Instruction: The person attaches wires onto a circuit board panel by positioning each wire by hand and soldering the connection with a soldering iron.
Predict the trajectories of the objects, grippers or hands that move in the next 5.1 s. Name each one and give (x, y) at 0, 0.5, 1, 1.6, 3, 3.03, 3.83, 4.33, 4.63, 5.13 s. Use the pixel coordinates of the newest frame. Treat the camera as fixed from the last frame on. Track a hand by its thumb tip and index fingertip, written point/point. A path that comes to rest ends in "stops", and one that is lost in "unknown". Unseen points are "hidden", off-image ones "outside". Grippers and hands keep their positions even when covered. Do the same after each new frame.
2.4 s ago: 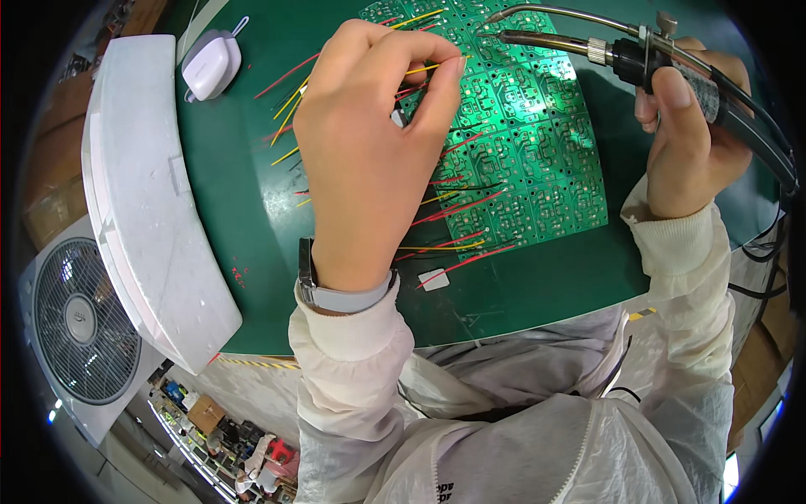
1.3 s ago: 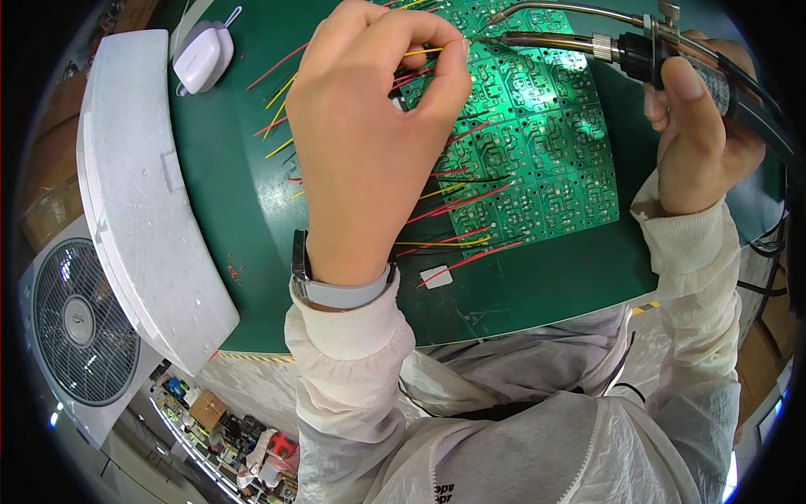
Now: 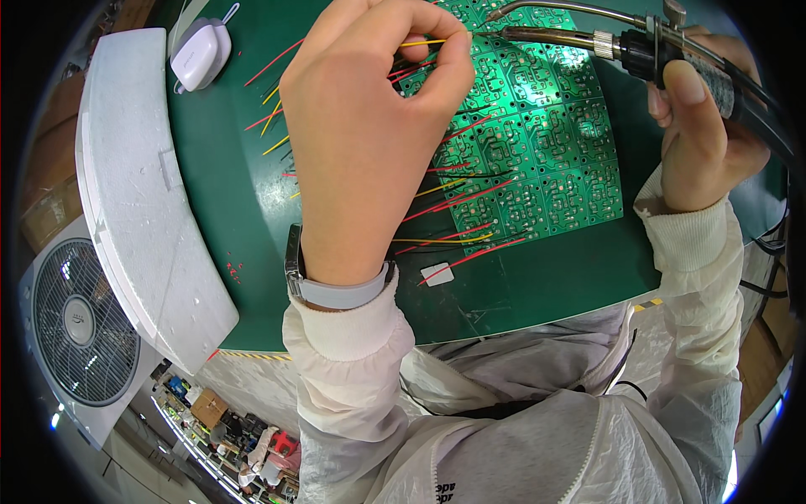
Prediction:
soldering iron with solder feed tube: (678, 68) (681, 67) (677, 65) (681, 67) (713, 35) (718, 33) (696, 31) (709, 53) (732, 130) (715, 121)
yellow wire: (403, 45) (403, 45) (404, 44) (406, 43) (341, 88) stops
right hand: (676, 71)/(682, 40) (684, 74)/(695, 46) (681, 73)/(687, 46) (687, 78)/(694, 49) (697, 34)/(700, 14) (696, 30)/(700, 13) outside (662, 25)/(689, 11) (705, 120)/(722, 105) (696, 122)/(715, 103)

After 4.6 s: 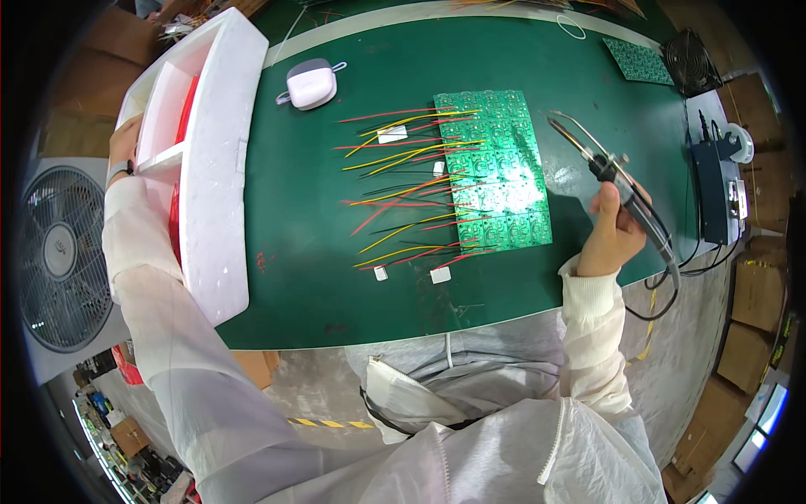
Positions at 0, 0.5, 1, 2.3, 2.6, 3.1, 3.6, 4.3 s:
soldering iron with solder feed tube: (621, 184) (612, 183) (612, 184) hidden (612, 202) (617, 202) (615, 199) (615, 196)

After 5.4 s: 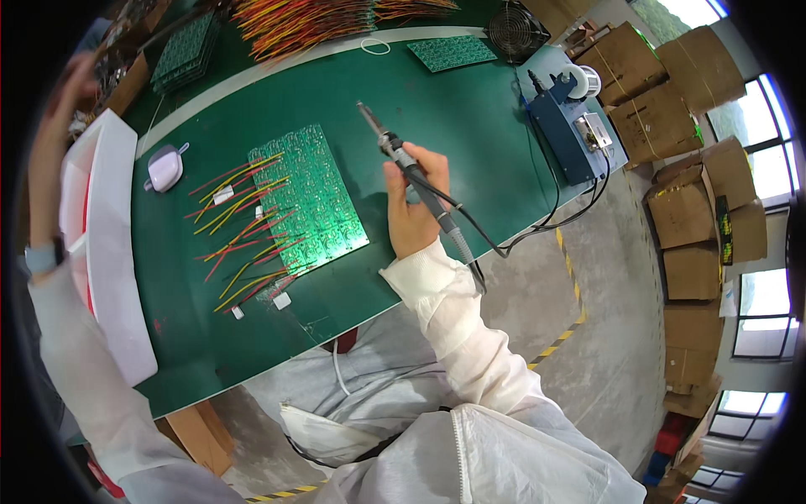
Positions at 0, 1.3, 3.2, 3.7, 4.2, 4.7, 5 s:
soldering iron with solder feed tube: (412, 171) (412, 179) (400, 193) stops
left hand: (86, 99)/(95, 66) (292, 185)/(290, 179) unknown
right hand: (384, 168)/(405, 150) (387, 184)/(414, 164) (382, 196)/(415, 179) (383, 193)/(414, 182) (385, 189)/(412, 180) (383, 192)/(412, 179) (386, 195)/(419, 179)

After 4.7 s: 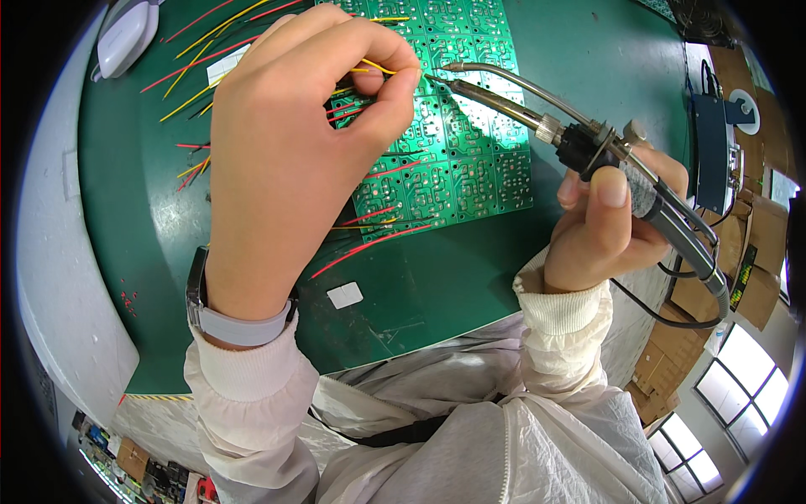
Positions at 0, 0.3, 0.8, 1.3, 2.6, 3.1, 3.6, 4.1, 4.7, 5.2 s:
soldering iron with solder feed tube: (617, 170) (626, 180) (618, 173) (629, 154) (645, 163) (634, 160) (635, 176) (638, 205) (625, 219) (617, 214)
yellow wire: (365, 60) (368, 62) (370, 59) (372, 56) (381, 61) (349, 47) (300, 78) (255, 116) stops
yellow wire: hidden hidden hidden hidden hidden hidden hidden (417, 138) (386, 140) (392, 146)
left hand: (402, 80)/(403, 65) (429, 78)/(432, 65) unknown
right hand: (602, 167)/(623, 149) (612, 182)/(637, 160) (608, 176)/(631, 157) (612, 148)/(626, 137) (650, 161)/(648, 149) (639, 152)/(642, 153) (636, 174)/(639, 160) (637, 207)/(642, 195) (620, 222)/(631, 195) (607, 219)/(624, 191)

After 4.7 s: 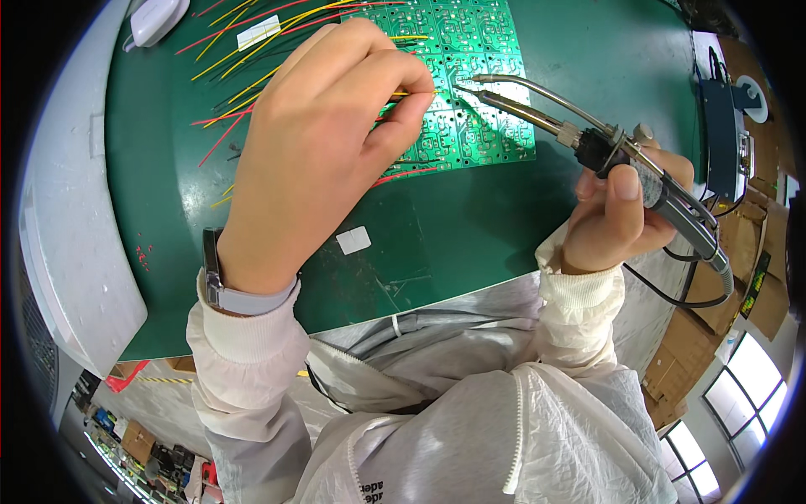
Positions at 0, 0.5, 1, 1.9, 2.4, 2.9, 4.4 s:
soldering iron with solder feed tube: (630, 170) (622, 166) (622, 165) (619, 170) (618, 171) (627, 173) (646, 115)
green circuit board panel: (442, 57) (442, 57) (442, 57) (442, 57) (442, 57) (442, 57) (426, 24)
left hand: (405, 95)/(409, 80) (435, 99)/(439, 84) unknown
right hand: (624, 166)/(636, 152) (611, 164)/(628, 148) (607, 165)/(628, 147) (602, 171)/(626, 150) (602, 172)/(627, 151) (613, 179)/(631, 156) (624, 102)/(649, 100)

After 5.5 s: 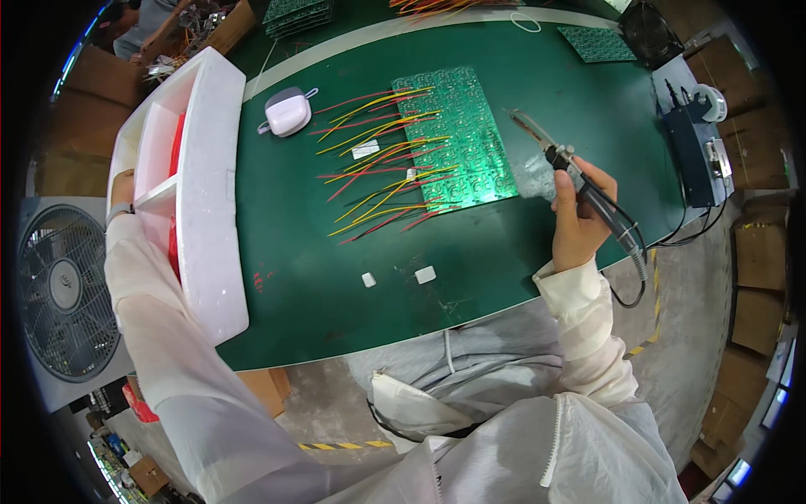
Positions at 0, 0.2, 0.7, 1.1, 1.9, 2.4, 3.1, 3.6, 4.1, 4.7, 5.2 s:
soldering iron with solder feed tube: (577, 179) (576, 185) (563, 190) (556, 191) (568, 182) (581, 193) (577, 201) (579, 220) stops
yellow wire: hidden hidden hidden (119, 111) (247, 125) (450, 187) (461, 197) (464, 199) (466, 198) (448, 200) (448, 199)
left hand: (139, 173)/(140, 171) (144, 171)/(146, 171) (128, 172)/(130, 175) (121, 133)/(117, 124) (461, 200)/(458, 198) (435, 193)/(436, 186) (448, 201)/(453, 192) (446, 200)/(454, 195) (449, 199)/(458, 195) (463, 201)/(471, 196) (465, 204)/(471, 197)
right hand: (554, 177)/(572, 163) (551, 179)/(570, 167) (536, 179)/(558, 164) (533, 178)/(550, 163) (548, 176)/(566, 162) (559, 194)/(582, 179) (550, 207)/(579, 185) (565, 223)/(590, 205) (560, 220)/(579, 207) (570, 219)/(582, 214) (572, 216)/(579, 215)

